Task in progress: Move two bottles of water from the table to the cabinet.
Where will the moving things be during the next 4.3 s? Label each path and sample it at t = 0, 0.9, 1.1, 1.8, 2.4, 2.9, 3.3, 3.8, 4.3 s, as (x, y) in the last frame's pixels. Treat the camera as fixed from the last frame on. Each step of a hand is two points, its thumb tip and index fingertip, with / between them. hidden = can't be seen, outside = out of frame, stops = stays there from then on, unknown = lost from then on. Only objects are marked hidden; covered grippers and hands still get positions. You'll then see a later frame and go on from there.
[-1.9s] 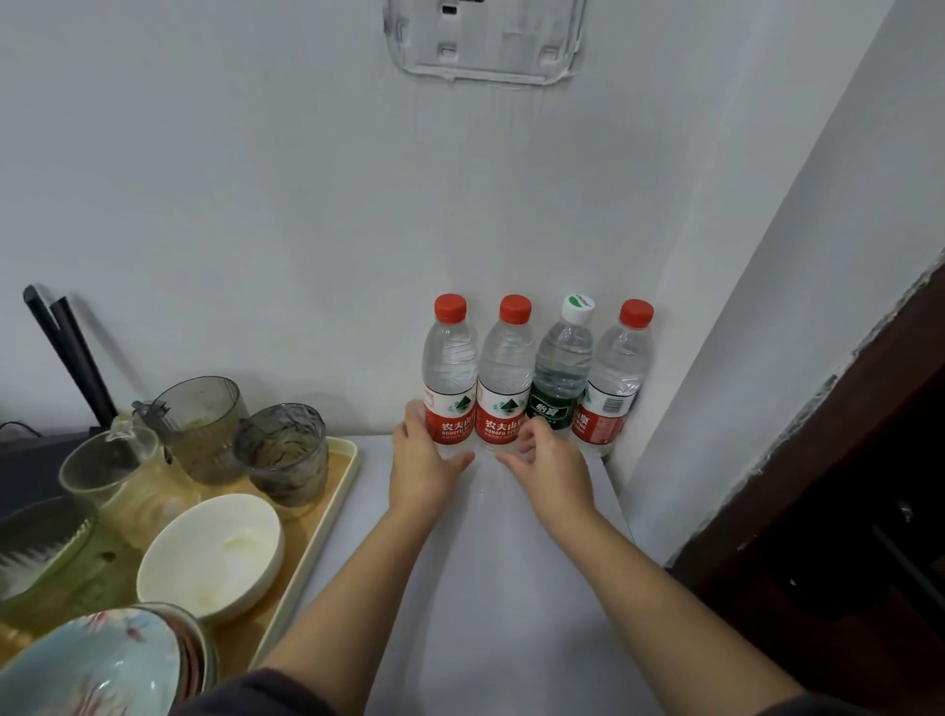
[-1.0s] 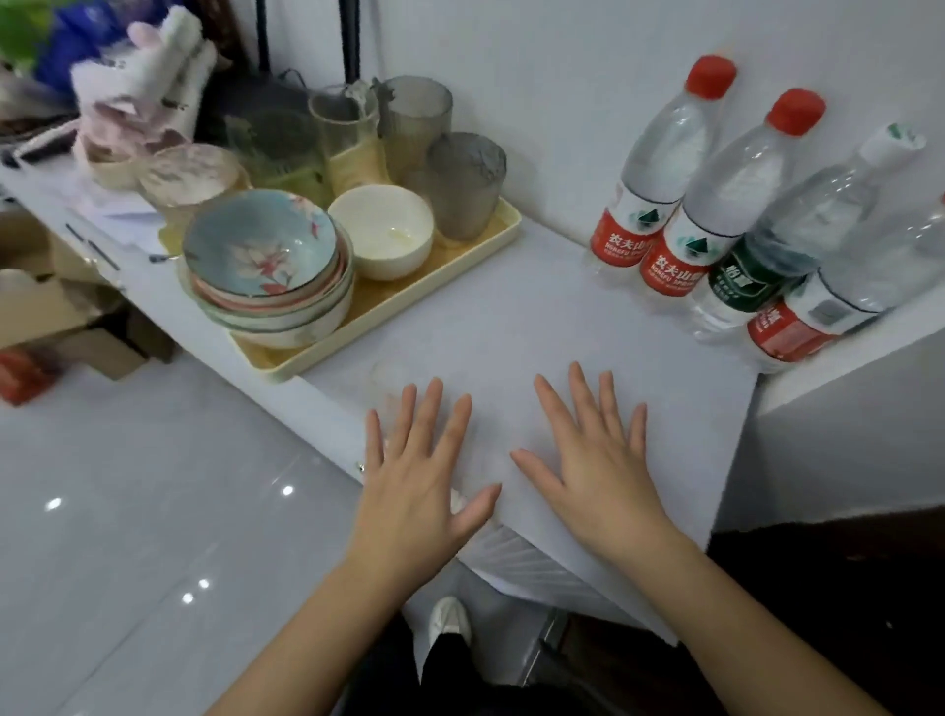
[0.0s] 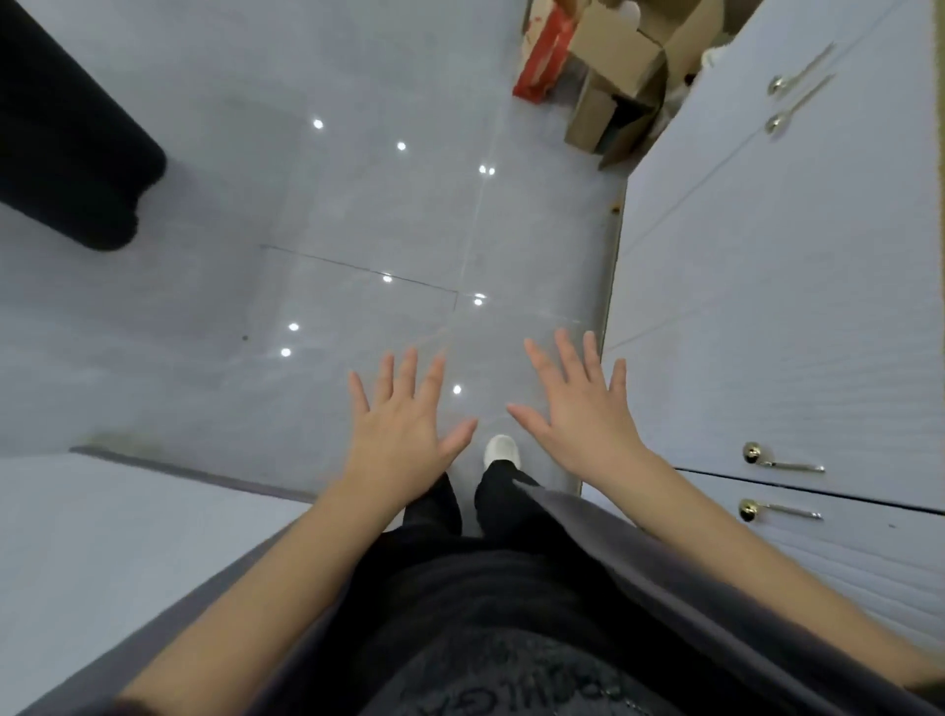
left hand: (472, 417)/(436, 348) (312, 370)/(239, 379) (288, 355)/(214, 365) (35, 302)/outside outside outside outside outside outside
right hand: (510, 399)/(532, 335) (328, 358)/(286, 315) (288, 337)/(246, 293) (51, 283)/(27, 235) outside outside outside outside outside

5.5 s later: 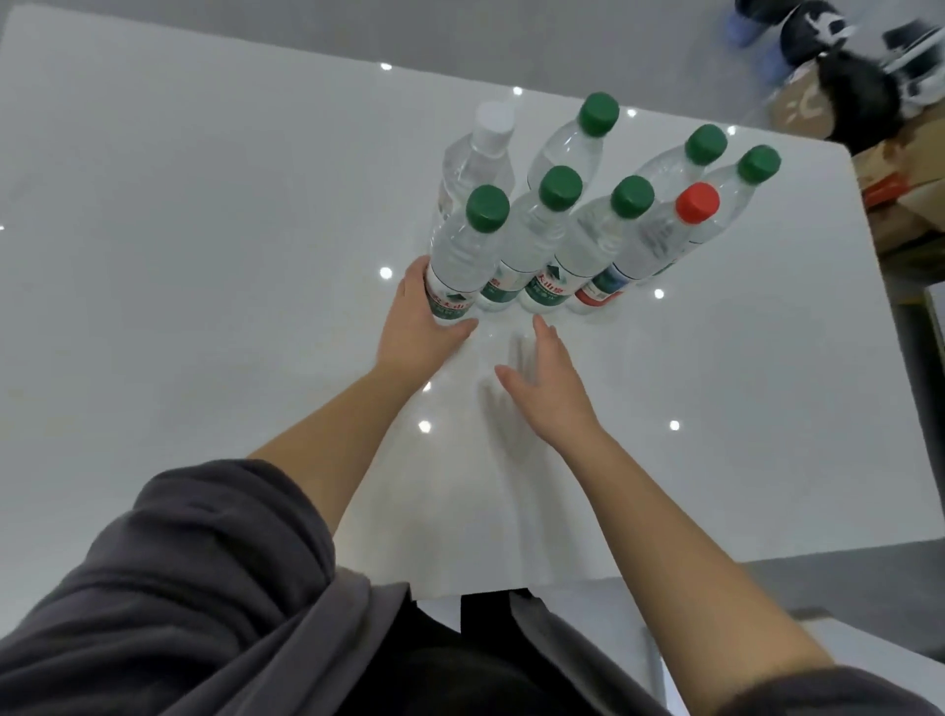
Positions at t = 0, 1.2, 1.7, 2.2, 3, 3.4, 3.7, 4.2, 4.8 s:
green-capped water bottle: (465, 255) (411, 265) (422, 268) (609, 411) outside outside hidden hidden hidden
green-capped water bottle: (527, 241) (525, 240) (519, 285) (667, 446) outside outside hidden hidden hidden
left hand: (476, 322)/(438, 267) (428, 319)/(400, 266) (437, 325)/(410, 281) (570, 448)/(560, 386) outside outside unknown
right hand: (497, 361)/(540, 313) (475, 271)/(519, 264) (468, 317)/(511, 293) (597, 454)/(628, 439) outside outside unknown

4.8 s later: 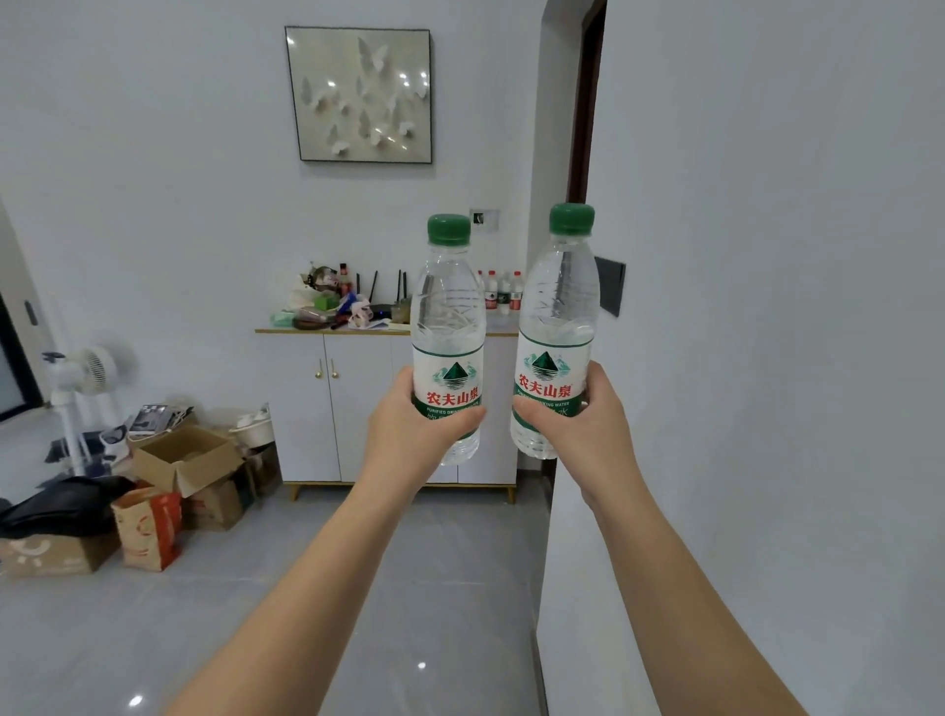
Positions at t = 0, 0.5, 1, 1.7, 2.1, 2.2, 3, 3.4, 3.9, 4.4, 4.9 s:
green-capped water bottle: (447, 338) (454, 302) (441, 274) (452, 267) (463, 260) (466, 261) (488, 273) (496, 288) (498, 290) stops
green-capped water bottle: (557, 331) (529, 319) (506, 289) (499, 278) (509, 273) (512, 275) (519, 289) (518, 304) stops
left hand: (484, 409)/(451, 376) (479, 349)/(459, 328) (459, 308)/(445, 295) (464, 294)/(455, 282) (474, 284)/(465, 276) (476, 285)/(468, 275) (494, 293)/(490, 286) (500, 309)/(495, 304) (503, 313)/(497, 305) stops
right hand: (513, 400)/(550, 358) (496, 352)/(522, 327) (473, 308)/(493, 290) (477, 292)/(490, 280) (490, 285)/(502, 274) (492, 286)/(504, 276) (503, 295)/(513, 288) (507, 310)/(515, 305) (507, 315)/(513, 307) (509, 315)/(520, 308) (514, 312)/(521, 310)

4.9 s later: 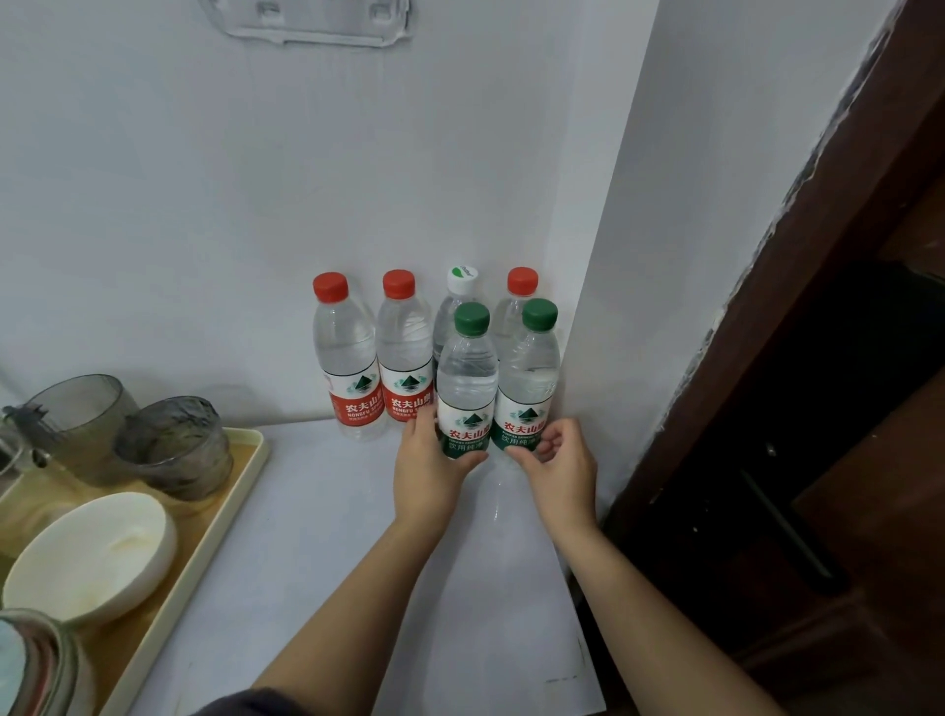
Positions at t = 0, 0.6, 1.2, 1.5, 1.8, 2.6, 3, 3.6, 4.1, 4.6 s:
left hand: (487, 455)/(445, 408) (486, 455)/(450, 405) (427, 593)/(361, 540) outside outside unknown
right hand: (507, 450)/(542, 445) (508, 451)/(541, 442) (467, 577)/(480, 497) outside/(330, 684) outside unknown

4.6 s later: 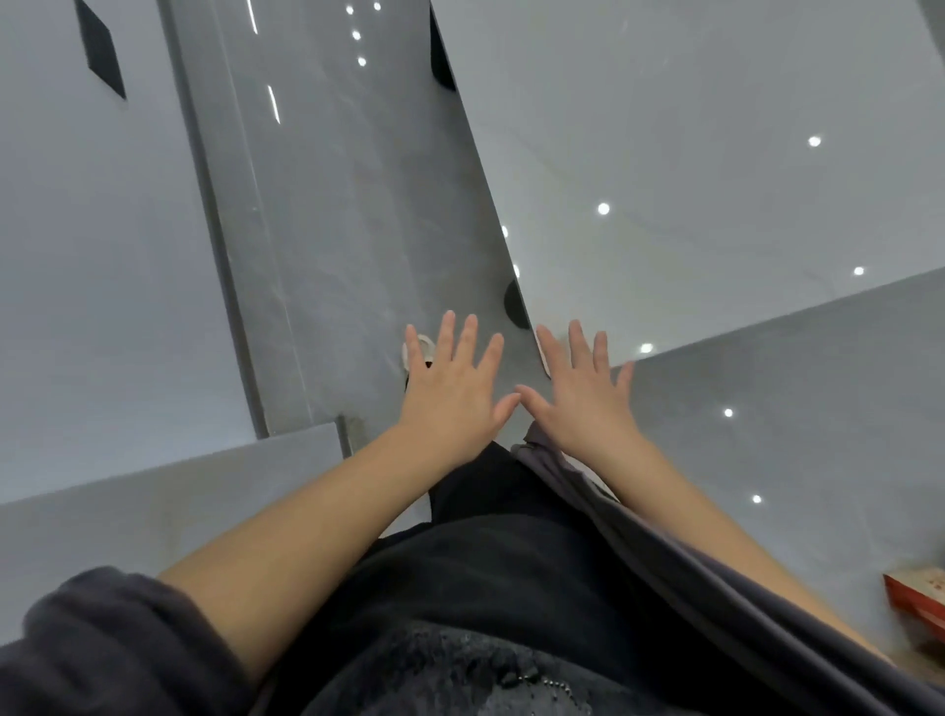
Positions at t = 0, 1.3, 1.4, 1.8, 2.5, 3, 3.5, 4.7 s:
left hand: (520, 384)/(496, 322) outside outside outside outside outside outside outside
right hand: (518, 379)/(547, 319) outside outside outside outside outside outside outside/(261, 23)

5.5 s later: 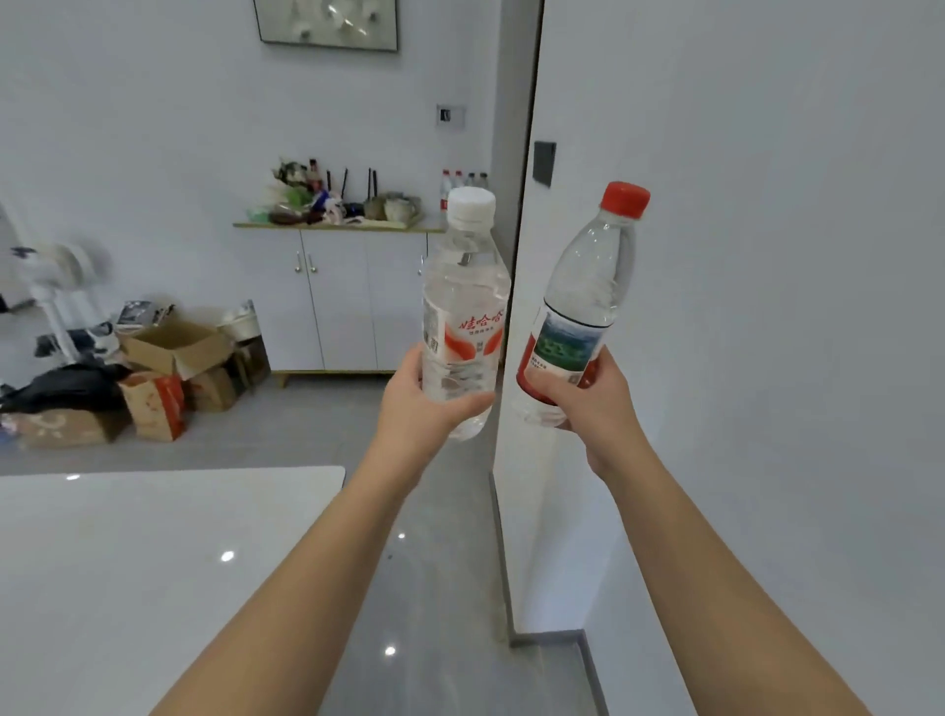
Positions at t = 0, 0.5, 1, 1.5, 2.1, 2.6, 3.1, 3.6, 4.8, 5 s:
white-capped water bottle with red and white label: (465, 313) (399, 208) (382, 197) (404, 177) (432, 158) (416, 162) (402, 151) (415, 153) (436, 157) (435, 163)
red-capped water bottle with landscape picture label: (580, 304) (562, 214) (531, 206) (512, 181) (511, 169) (470, 166) (454, 157) (459, 162) (467, 160) (465, 167)
left hand: (492, 401)/(463, 355) (446, 297)/(412, 253) (427, 278)/(397, 237) (440, 246)/(416, 211) (460, 207)/(436, 184) (436, 200)/(419, 184) (420, 182)/(407, 169) (430, 180)/(418, 168) (445, 178)/(437, 169) (444, 183)/(436, 175)
right hand: (525, 373)/(553, 336) (514, 292)/(547, 252) (490, 280)/(523, 241) (480, 242)/(509, 212) (486, 211)/(510, 186) (452, 197)/(475, 178) (438, 183)/(459, 169) (447, 186)/(462, 172) (458, 179)/(469, 169) (457, 185)/(469, 176)

